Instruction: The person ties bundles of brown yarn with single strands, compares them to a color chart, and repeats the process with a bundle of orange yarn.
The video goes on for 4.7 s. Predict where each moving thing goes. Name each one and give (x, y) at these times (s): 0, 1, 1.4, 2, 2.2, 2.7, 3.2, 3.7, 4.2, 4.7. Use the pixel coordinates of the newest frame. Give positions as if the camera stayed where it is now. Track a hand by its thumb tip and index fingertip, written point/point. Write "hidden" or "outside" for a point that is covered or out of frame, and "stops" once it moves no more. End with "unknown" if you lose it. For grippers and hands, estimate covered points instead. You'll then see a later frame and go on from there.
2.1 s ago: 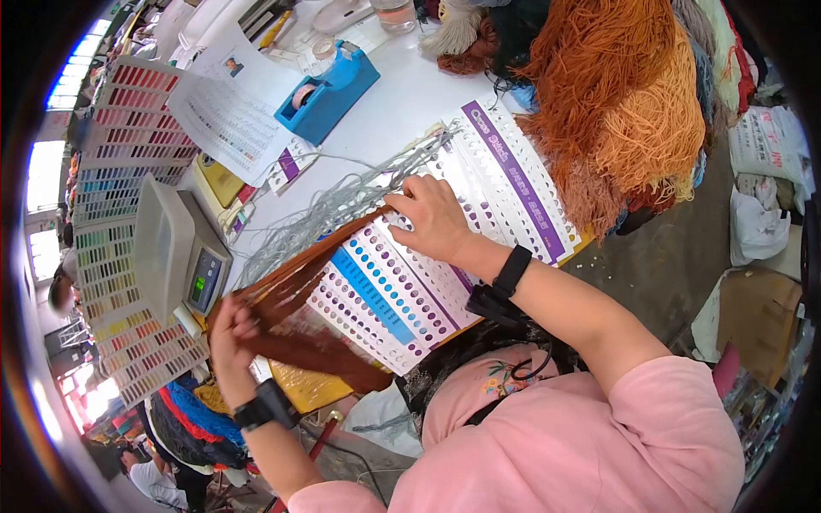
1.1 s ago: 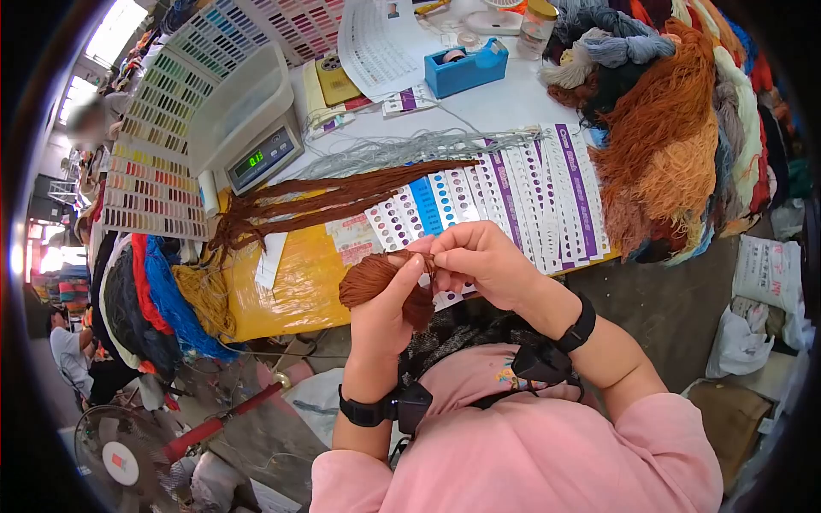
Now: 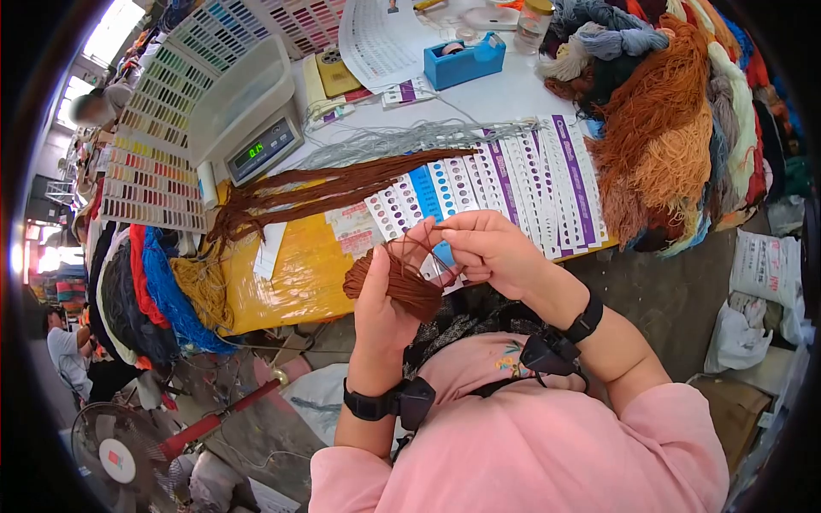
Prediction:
thick brown yarn bundle: (398, 282) (405, 282) (347, 296) (446, 203) (462, 150) (461, 144) (481, 170) (322, 222) (397, 252) (391, 272)
small bunch of brown yarn strands: (430, 244) (432, 249) (515, 214) (593, 164) (572, 155) (565, 149) (566, 151) (395, 154) hidden hidden
left hand: (374, 245)/(422, 224) (383, 246)/(425, 221) (247, 298)/(246, 302) (439, 141)/(447, 141) (505, 150)/(504, 153) (501, 146)/(502, 151) (496, 138)/(502, 137) (270, 136)/(279, 138) (380, 209)/(413, 202) (427, 257)/(435, 233)
right hand: (447, 237)/(432, 242) (425, 263)/(428, 271) (622, 154)/(614, 154) (531, 139)/(532, 138) (518, 152)/(524, 149) (509, 164)/(513, 142) (522, 151)/(519, 141) (503, 161)/(508, 144) (482, 192)/(483, 185) (450, 255)/(441, 259)

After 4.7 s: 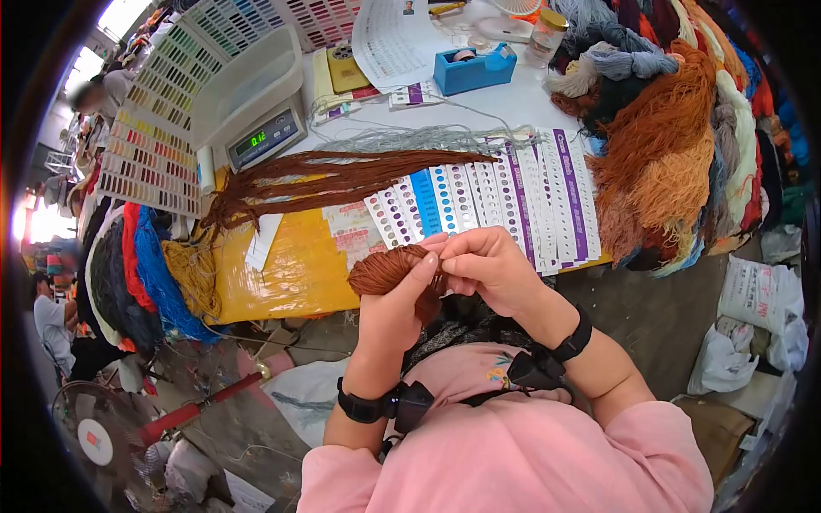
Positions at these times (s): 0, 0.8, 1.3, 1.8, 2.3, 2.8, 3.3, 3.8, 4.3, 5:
thick brown yarn bundle: (389, 272) (388, 285) (403, 285) (405, 282) (414, 287) (403, 281) (401, 280) (385, 280) (321, 317) (498, 174)
small bunch of brown yarn strands: hidden (431, 259) (433, 264) (440, 261) (443, 264) (439, 259) (438, 255) (444, 304) (595, 191) (626, 174)
left hand: (427, 260)/(436, 236) (404, 260)/(421, 243) (409, 254)/(430, 237) (407, 250)/(428, 241) (405, 254)/(434, 232) (420, 255)/(432, 233) (408, 250)/(426, 234) (397, 264)/(403, 282) (191, 324)/(194, 317) (522, 161)/(523, 165)
right hand: (449, 260)/(440, 263) (458, 251)/(442, 254) (433, 259)/(424, 261) (459, 245)/(446, 244) (439, 251)/(428, 253) (437, 252)/(424, 249) (433, 248)/(424, 247) (460, 283)/(458, 286) (760, 180)/(754, 171) (536, 160)/(544, 158)

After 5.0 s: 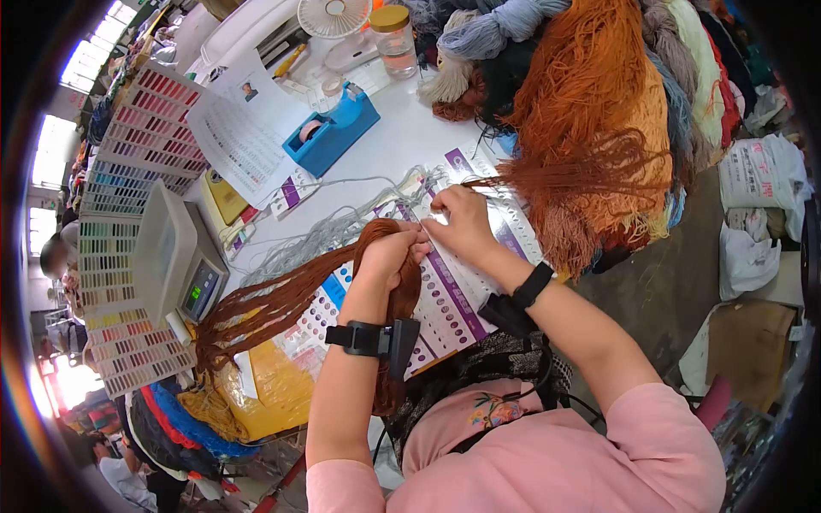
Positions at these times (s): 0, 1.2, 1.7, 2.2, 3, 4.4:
thick brown yarn bundle: (395, 256) (400, 263) (260, 379) (336, 414) (329, 437) (339, 443)
small bunch of brown yarn strands: (552, 177) (509, 209) (300, 262) hidden hidden hidden
left hand: (416, 227)/(420, 228) (419, 227)/(422, 220) (169, 329)/(176, 322) (304, 396)/(344, 363) (322, 421)/(338, 404) (313, 423)/(336, 404)
right hand: (430, 217)/(440, 209) (435, 220)/(424, 208) (418, 242)/(417, 218) (355, 392)/(358, 393) (355, 425)/(354, 428) (359, 407)/(356, 414)

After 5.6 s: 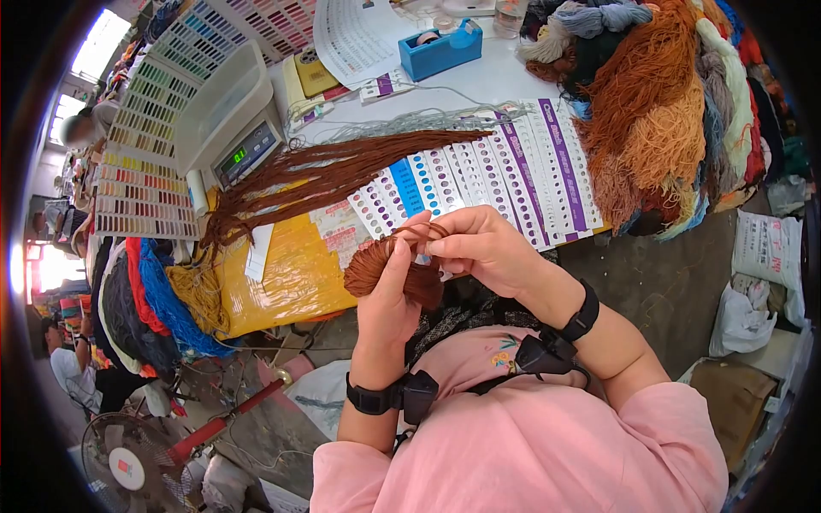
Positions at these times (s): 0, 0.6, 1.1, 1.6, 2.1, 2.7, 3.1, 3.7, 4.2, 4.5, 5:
thick brown yarn bundle: (400, 272) (392, 271) (387, 281) (335, 298) (362, 230) (490, 143) (481, 135) (479, 168) (272, 281) (376, 270) (357, 298)
small bunch of brown yarn strands: (423, 233) (417, 235) (425, 238) (517, 198) (680, 122) (628, 147) (618, 151) (580, 138) hidden hidden hidden
left hand: (402, 242)/(418, 225) (389, 241)/(406, 225) (352, 249)/(379, 264) (240, 291)/(237, 296) (327, 134)/(342, 125) (513, 132)/(513, 138) (507, 128)/(507, 130) (484, 117)/(481, 126) (180, 205)/(193, 193) (354, 233)/(392, 219) (386, 281)/(399, 258)
right hand: (437, 243)/(430, 251) (431, 241)/(426, 250) (438, 241)/(434, 244) (644, 151)/(625, 141) (602, 95)/(598, 95) (526, 133)/(530, 120) (517, 142)/(521, 124) (518, 139)/(521, 122) (513, 141)/(516, 123) (472, 192)/(473, 189) (414, 275)/(408, 282)

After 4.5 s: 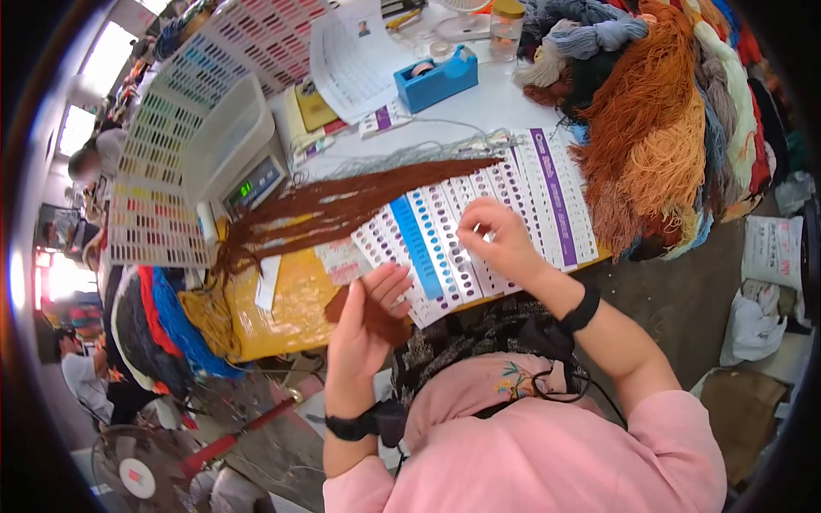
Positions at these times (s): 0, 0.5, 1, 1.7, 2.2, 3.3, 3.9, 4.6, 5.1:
thick brown yarn bundle: (372, 315) (355, 342) (359, 347) (367, 343) (368, 341) (385, 342) (387, 344) (381, 342) (379, 346)
left hand: (350, 283)/(386, 266) (379, 328)/(392, 306) (363, 325)/(384, 310) (371, 320)/(383, 302) (368, 318)/(388, 296) (374, 319)/(397, 297) (368, 318)/(400, 296) (373, 322)/(388, 299) (367, 322)/(386, 304)
right hand: (464, 235)/(466, 232) (406, 323)/(400, 328) (398, 322)/(390, 326) (401, 323)/(395, 322) (389, 323)/(384, 324) (397, 325)/(389, 321) (397, 328)/(397, 332) (405, 320)/(396, 322) (408, 320)/(407, 321)

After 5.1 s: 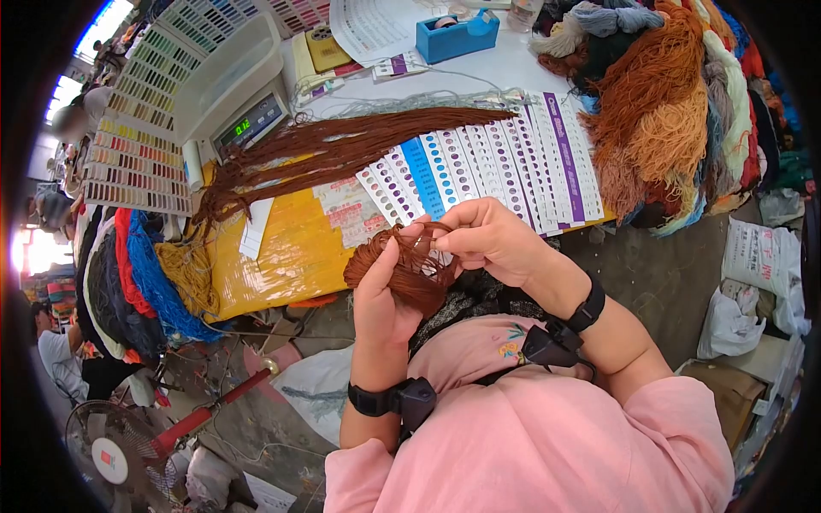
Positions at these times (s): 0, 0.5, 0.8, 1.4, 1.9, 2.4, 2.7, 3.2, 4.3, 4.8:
thick brown yarn bundle: (404, 272) (391, 256) (340, 281) (245, 293) (476, 150) (508, 111) (510, 106) (519, 134) (332, 254) (416, 264)
small bunch of brown yarn strands: (439, 239) (459, 269) (568, 193) (713, 189) (667, 114) (650, 137) (642, 136) (633, 144) hidden hidden
left hand: (392, 242)/(417, 222) (426, 254)/(425, 277) (234, 265)/(234, 270) (159, 241)/(163, 247) (468, 69)/(477, 73) (538, 120)/(535, 128) (535, 110)/(536, 121) (514, 89)/(521, 86) (292, 180)/(306, 178) (414, 226)/(457, 210)
right hand: (442, 239)/(439, 242) (487, 269)/(487, 271) (683, 158)/(671, 145) unknown

